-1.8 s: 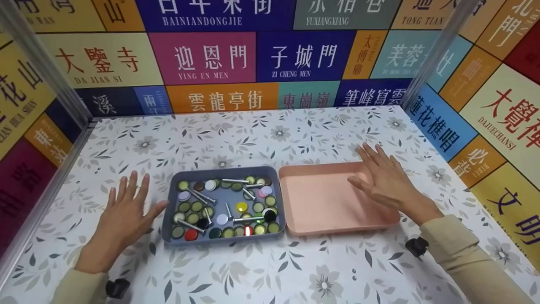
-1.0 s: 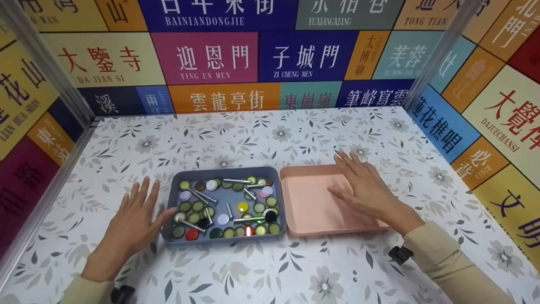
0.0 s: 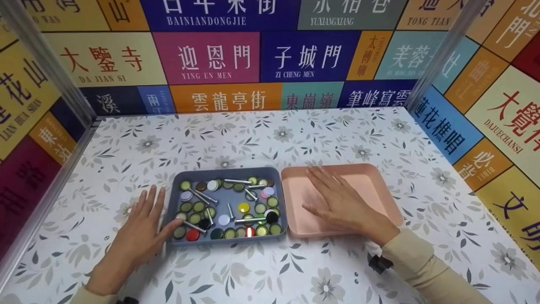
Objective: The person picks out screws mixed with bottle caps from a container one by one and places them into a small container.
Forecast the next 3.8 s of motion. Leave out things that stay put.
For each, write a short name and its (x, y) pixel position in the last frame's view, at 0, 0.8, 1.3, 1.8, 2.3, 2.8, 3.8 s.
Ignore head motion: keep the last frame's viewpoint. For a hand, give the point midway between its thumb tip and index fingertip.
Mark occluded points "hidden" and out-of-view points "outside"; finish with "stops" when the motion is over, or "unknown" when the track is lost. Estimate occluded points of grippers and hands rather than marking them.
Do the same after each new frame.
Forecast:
left hand: (178, 200) (179, 204) (187, 207) (189, 212) (187, 215) stops
right hand: (311, 183) (295, 185) (283, 191) (273, 198) (268, 208) (266, 213) (264, 216)

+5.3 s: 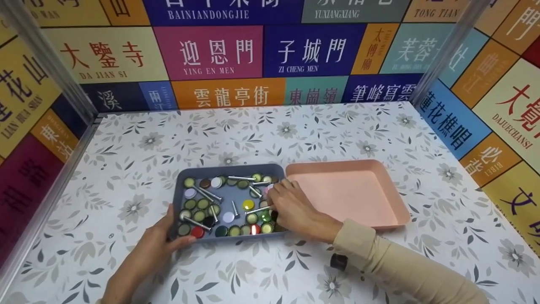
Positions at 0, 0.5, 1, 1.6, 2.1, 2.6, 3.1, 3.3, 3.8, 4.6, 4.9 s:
long silver screw: (260, 209) (273, 201) (281, 197) (293, 188) (300, 180) (301, 177) (304, 173) (304, 172) (305, 172) (306, 179) (307, 180)
right hand: (278, 201) (294, 196) (299, 193) (309, 183) (316, 177) (317, 175) (321, 169) (320, 168) (320, 168) (320, 176) (320, 176)

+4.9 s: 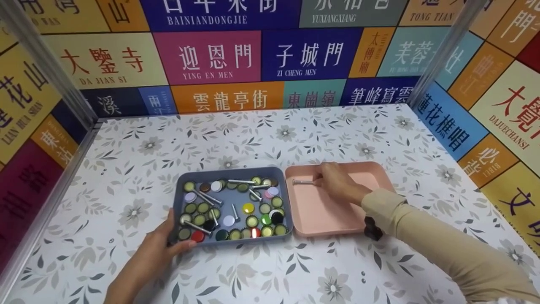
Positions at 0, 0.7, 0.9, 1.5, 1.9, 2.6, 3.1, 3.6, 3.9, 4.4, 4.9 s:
right hand: (320, 179) (316, 178) (314, 178) (305, 178) (301, 177) (286, 181) (275, 185) (269, 192) (266, 195) stops

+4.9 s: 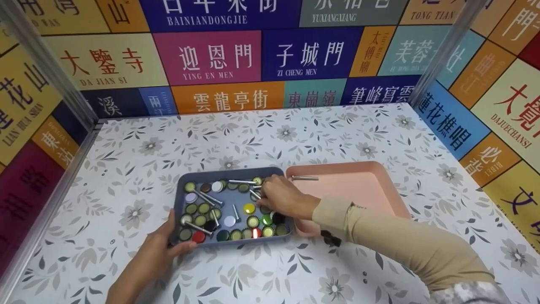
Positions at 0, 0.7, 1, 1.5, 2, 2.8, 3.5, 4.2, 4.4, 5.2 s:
short silver screw: (256, 194) (256, 195) (256, 193) (258, 190) (262, 185) (272, 181) (280, 179) (288, 176) (291, 176) (299, 178)
right hand: (266, 199) (268, 197) (269, 193) (267, 188) (275, 181) (282, 178) (291, 175) (297, 172) (299, 172) (311, 173)

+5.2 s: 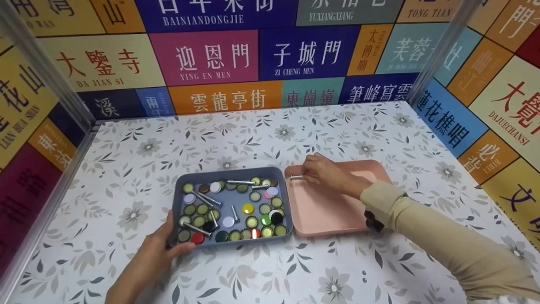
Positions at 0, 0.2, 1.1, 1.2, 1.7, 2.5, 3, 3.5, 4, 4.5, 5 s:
right hand: (309, 173) (310, 172) (308, 174) (309, 174) (309, 175) (308, 176) (307, 173) (298, 172) (290, 169) (282, 170) (274, 174)

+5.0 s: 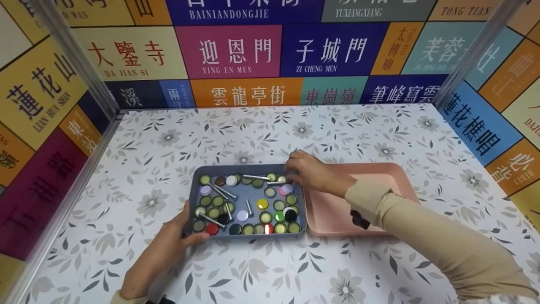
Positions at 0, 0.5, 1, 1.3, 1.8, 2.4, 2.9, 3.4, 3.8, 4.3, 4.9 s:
short silver screw: (275, 183) (275, 183) (275, 183) (275, 183) (275, 183) (275, 183) (274, 182) (277, 177) (283, 174) (291, 171) (301, 170)
right hand: (290, 171) (285, 173) (284, 176) (283, 178) (283, 179) (282, 181) (283, 177) (285, 175) (294, 170) (301, 167) (311, 166)

